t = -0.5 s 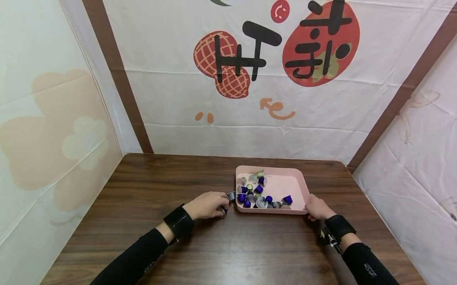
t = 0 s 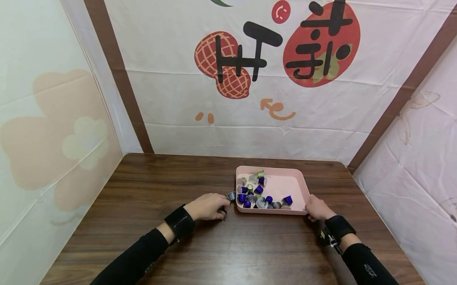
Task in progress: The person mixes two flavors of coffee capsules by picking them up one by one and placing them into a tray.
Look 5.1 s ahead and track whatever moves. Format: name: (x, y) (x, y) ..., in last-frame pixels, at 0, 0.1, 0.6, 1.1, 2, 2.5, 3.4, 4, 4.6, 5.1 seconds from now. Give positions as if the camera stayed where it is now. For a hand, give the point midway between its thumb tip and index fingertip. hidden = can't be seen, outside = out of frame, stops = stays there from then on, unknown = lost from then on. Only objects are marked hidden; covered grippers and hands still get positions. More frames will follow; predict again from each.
blue coffee capsule with silver lid: (222, 212) (222, 214) (222, 215) (226, 203) (249, 188) (259, 188) (265, 188) stops
left hand: (215, 215) (215, 216) (216, 217) (221, 205) (243, 190) (251, 188) (257, 188) (254, 185) (230, 191) (220, 203)

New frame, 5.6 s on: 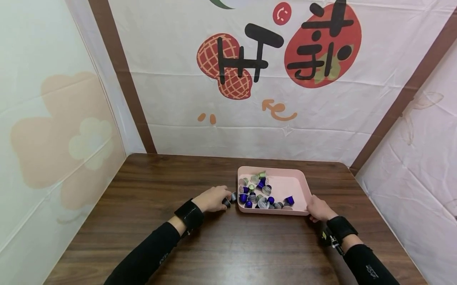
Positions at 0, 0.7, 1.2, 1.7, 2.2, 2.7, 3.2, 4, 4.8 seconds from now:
gray coffee capsule: (226, 203) (223, 204) (225, 196) (233, 188) (244, 183) (257, 182) (268, 185) (277, 187) (287, 178)
left hand: (219, 205) (216, 207) (218, 199) (226, 191) (245, 182) (255, 179) (258, 189) (267, 191) (246, 179)

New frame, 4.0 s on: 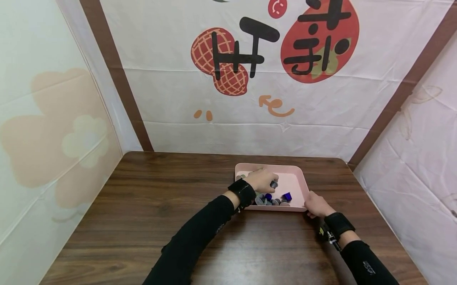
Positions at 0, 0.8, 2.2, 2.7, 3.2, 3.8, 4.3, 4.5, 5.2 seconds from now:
gray coffee capsule: (274, 184) (284, 175) stops
gray coffee capsule: (230, 195) (230, 195) (231, 192) (231, 192) (230, 190) (225, 182) (231, 178) (236, 176) (254, 177)
left hand: (265, 188) (243, 177) (224, 194) (224, 193) (222, 193) (218, 184) (226, 180) (230, 179) (250, 176)

